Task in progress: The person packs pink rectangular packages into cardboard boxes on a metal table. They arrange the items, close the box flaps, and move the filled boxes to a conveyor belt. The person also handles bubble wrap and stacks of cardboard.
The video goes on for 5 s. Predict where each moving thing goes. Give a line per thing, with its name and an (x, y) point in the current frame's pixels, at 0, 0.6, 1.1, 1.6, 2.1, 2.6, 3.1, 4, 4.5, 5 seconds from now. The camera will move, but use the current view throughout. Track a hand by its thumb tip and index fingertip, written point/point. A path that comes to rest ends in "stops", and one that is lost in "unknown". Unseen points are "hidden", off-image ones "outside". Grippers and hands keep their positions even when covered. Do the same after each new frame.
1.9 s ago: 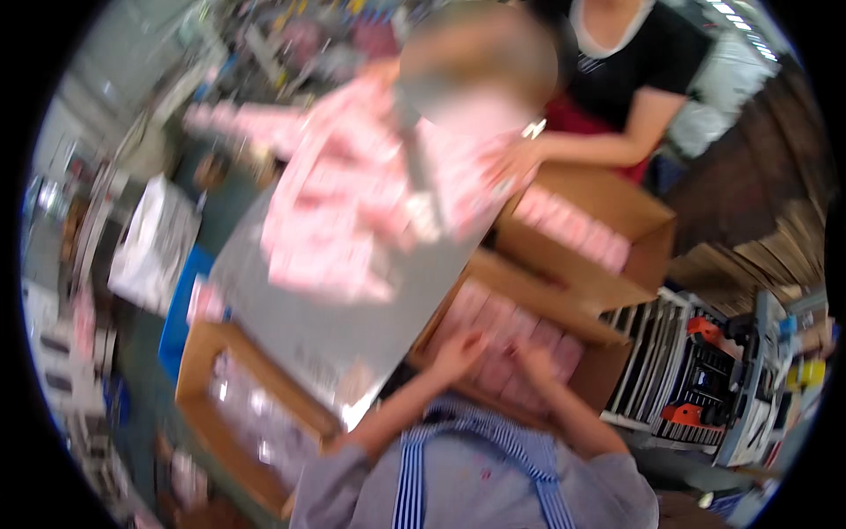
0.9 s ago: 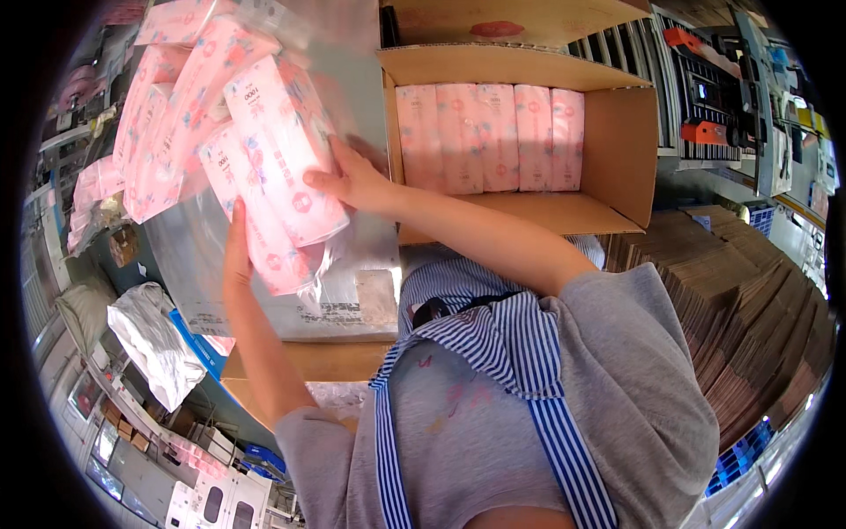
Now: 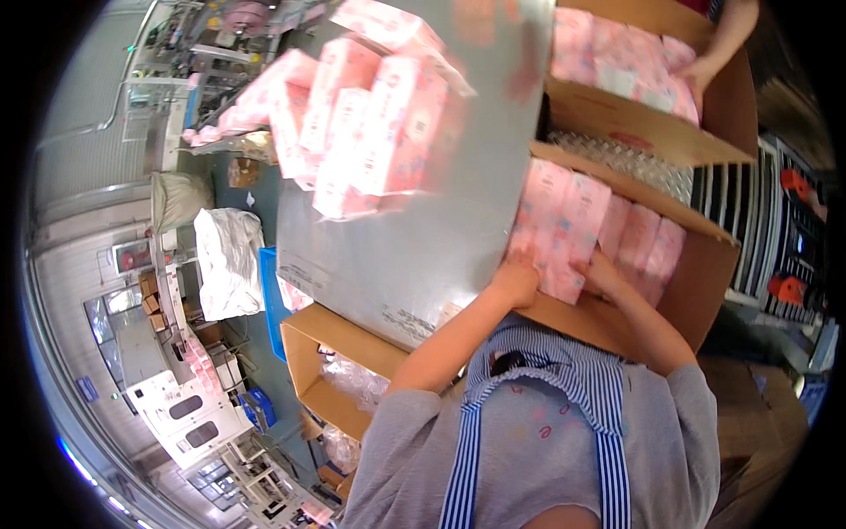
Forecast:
brown cardboard box: (615, 258) (615, 258) (615, 258) (615, 258) (615, 258) (615, 258) (615, 258) (659, 263) (671, 256) (668, 271)
three pink tissue packs: (370, 132) (390, 126) (447, 209) (451, 221) (508, 243) (658, 263) (636, 255) (677, 266) (675, 243) (693, 253)
left hand: (534, 276)/(534, 261) (367, 140)/(342, 132) (378, 227)/(350, 199) (359, 226)/(387, 214) (421, 240)/(421, 219) (613, 249)/(604, 225) (615, 220)/(624, 182) (577, 243)/(572, 220) (628, 266)/(626, 238) (617, 259)/(586, 224)
right hand: (572, 264)/(579, 238) (497, 141)/(501, 115) (487, 196)/(497, 181) (500, 138)/(489, 147) (632, 248)/(611, 226) (699, 312)/(721, 305) (666, 214)/(668, 200) (713, 279)/(721, 269) (689, 309)/(703, 285) (655, 237)/(671, 219)

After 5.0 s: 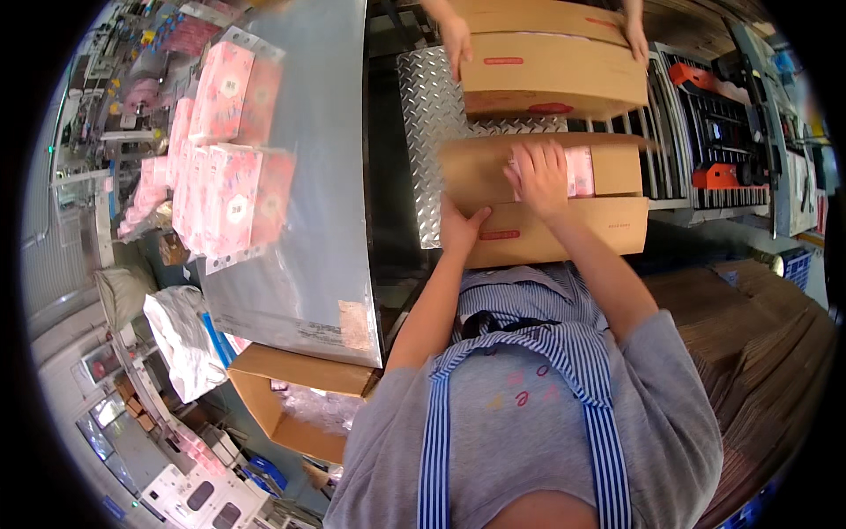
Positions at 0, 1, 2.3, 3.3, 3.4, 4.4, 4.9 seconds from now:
brown cardboard box: (545, 198) (550, 188) (646, 144) (779, 122) (780, 124) (796, 179) hidden
left hand: (489, 208)/(450, 188) outside/(683, 492) (485, 179)/(485, 199) (680, 108)/(667, 99) (678, 114)/(666, 104) (452, 224)/(451, 227) (497, 240)/(495, 237)
right hand: (511, 170)/(517, 145) (648, 187)/(635, 193) (651, 110)/(653, 117) (699, 146)/(705, 126) (701, 146)/(707, 126) unknown

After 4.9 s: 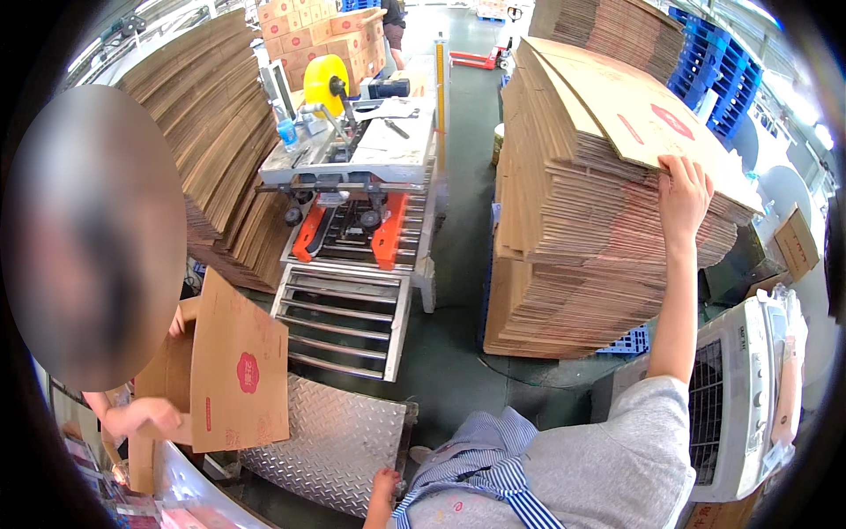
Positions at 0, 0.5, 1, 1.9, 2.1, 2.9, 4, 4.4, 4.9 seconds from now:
brown cardboard box: (650, 116) (545, 266) (334, 430) (348, 459) (339, 459) (343, 480) (353, 455) (310, 517) (310, 517)
left hand: (393, 468)/(393, 467) (359, 394)/(321, 378) (314, 480)/(310, 489) (317, 465)/(314, 460) (321, 474)/(321, 467) outside (334, 525)/(320, 523) outside unknown
right hand: (660, 176)/(665, 157) (680, 281)/(680, 269) (346, 414)/(319, 390) (391, 420)/(372, 406) (416, 420)/(375, 410) (371, 373)/(380, 383) (357, 362)/(358, 354) (288, 527)/(261, 513) outside

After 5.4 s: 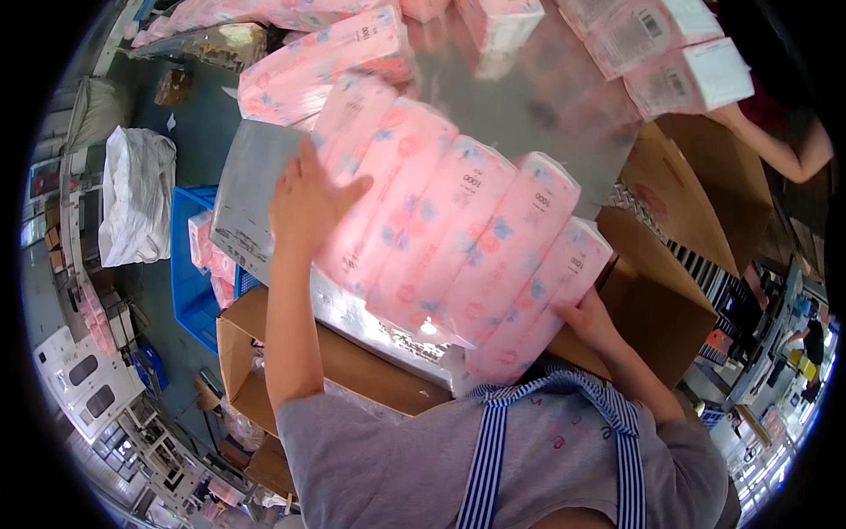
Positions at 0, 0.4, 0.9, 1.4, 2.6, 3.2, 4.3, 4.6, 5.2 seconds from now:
five pink tissue packs: (443, 227) (421, 237) (546, 302) (614, 299) (597, 282) stops
small clear plastic packet: hidden hidden hidden hidden hidden (356, 371) (573, 311) (626, 305) hidden
left hand: (360, 186)/(300, 142) (275, 214)/(298, 213) (333, 264)/(374, 257) (580, 244)/(562, 238) (503, 276)/(492, 258) (377, 358)/(349, 361) (567, 324)/(564, 325) (614, 298)/(616, 298) (338, 389)/(323, 390)
right hand: (558, 298)/(574, 260) (556, 226)/(547, 203) (689, 273)/(656, 258) (671, 305)/(669, 300) (599, 321)/(604, 306) (582, 299)/(582, 288) (609, 303)/(595, 290) (635, 290)/(636, 276) (580, 322)/(580, 316)

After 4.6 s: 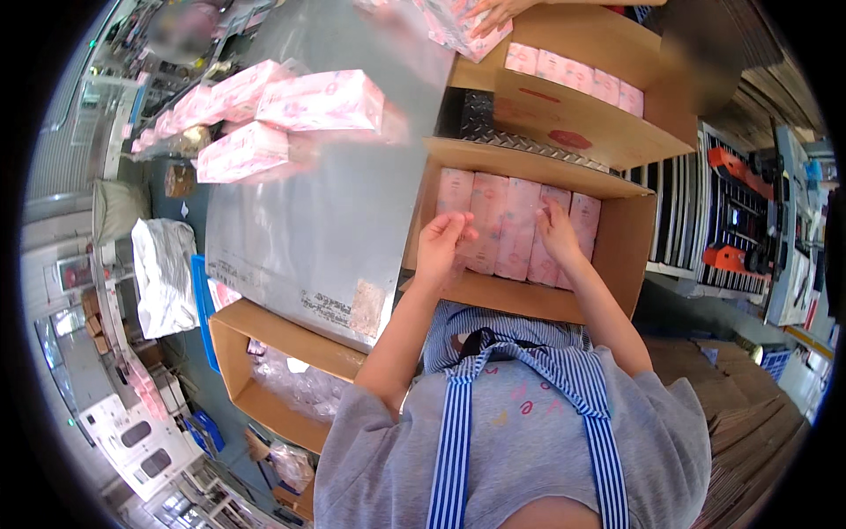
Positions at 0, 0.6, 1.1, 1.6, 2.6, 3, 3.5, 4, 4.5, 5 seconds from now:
three pink tissue packs: (271, 119) (271, 119) (278, 105) (300, 118) (405, 221) (483, 231) stops
pair of pink tissue packs: hidden hidden hidden hidden (304, 102) (304, 102) (304, 102) (353, 125) (354, 177) (594, 277)
left hand: (461, 218)/(469, 219) (286, 362)/(276, 364) (271, 320)/(260, 315) (265, 147)/(259, 146) (331, 251)/(346, 229) (441, 206)/(438, 198) (372, 171)/(355, 156) (308, 156)/(293, 158) (332, 240)/(311, 207) (549, 253)/(552, 245)
right hand: (526, 212)/(532, 200) (529, 280)/(531, 275) (385, 135)/(374, 98) (328, 66)/(342, 45) (515, 195)/(504, 181) (567, 230)/(542, 229) (411, 151)/(406, 95) (314, 80)/(327, 56) (333, 181)/(350, 126) (631, 281)/(620, 274)

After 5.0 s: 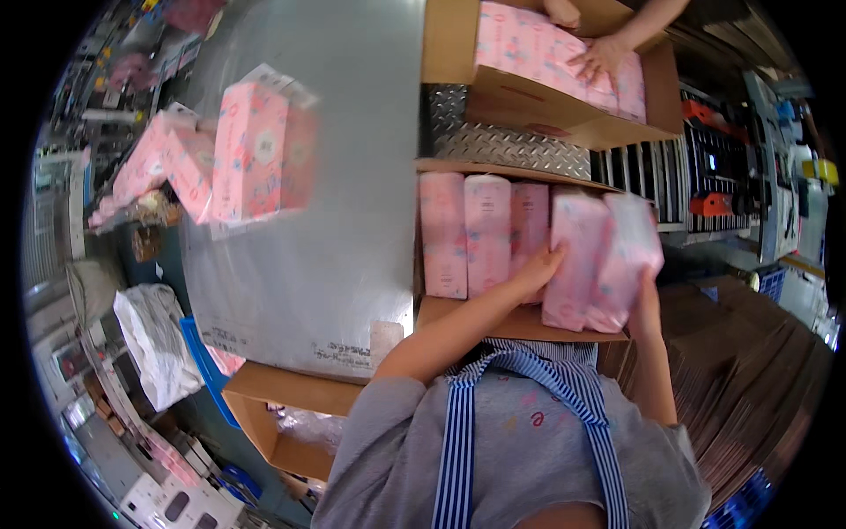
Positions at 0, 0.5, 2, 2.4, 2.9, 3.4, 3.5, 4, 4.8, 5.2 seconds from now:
brown cardboard box: (529, 251) (529, 251) (556, 219) (585, 225) (581, 219) (584, 220) (583, 231) (569, 225) (533, 225) (538, 220)
three pink tissue packs: (484, 235) (484, 235) (513, 224) (556, 224) (560, 222) (555, 198) (555, 206) hidden hidden hidden
pair of pink tissue packs: (601, 262) (581, 240) (592, 220) (634, 228) (604, 215) (573, 196) (569, 204) hidden hidden hidden
pink tissue pack: (249, 149) (248, 144) (263, 285) stops
pink tissue pack: (189, 172) (189, 172) (189, 172) (189, 172) (189, 172) (189, 172) (189, 172) (189, 172) (276, 222) (237, 282)
pink tissue pack: hidden hidden hidden hidden (229, 147) (229, 147) (229, 147) (229, 147) (229, 147) (246, 175)
left hand: (560, 252)/(557, 240) (274, 176)/(243, 169) (445, 236)/(414, 218) (457, 233)/(439, 232) (546, 239)/(529, 227) (532, 238)/(482, 214) (530, 240)/(482, 218) (489, 208)/(480, 211) (324, 195)/(303, 166) (276, 184)/(245, 161)
right hand: (642, 264)/(628, 256) (548, 280)/(565, 228) (645, 228)/(649, 223) (667, 229)/(678, 220) (619, 280)/(617, 249) (602, 188)/(614, 168) (595, 212)/(607, 191) (644, 209)/(649, 216) (624, 208)/(630, 218) (629, 204)/(633, 215)

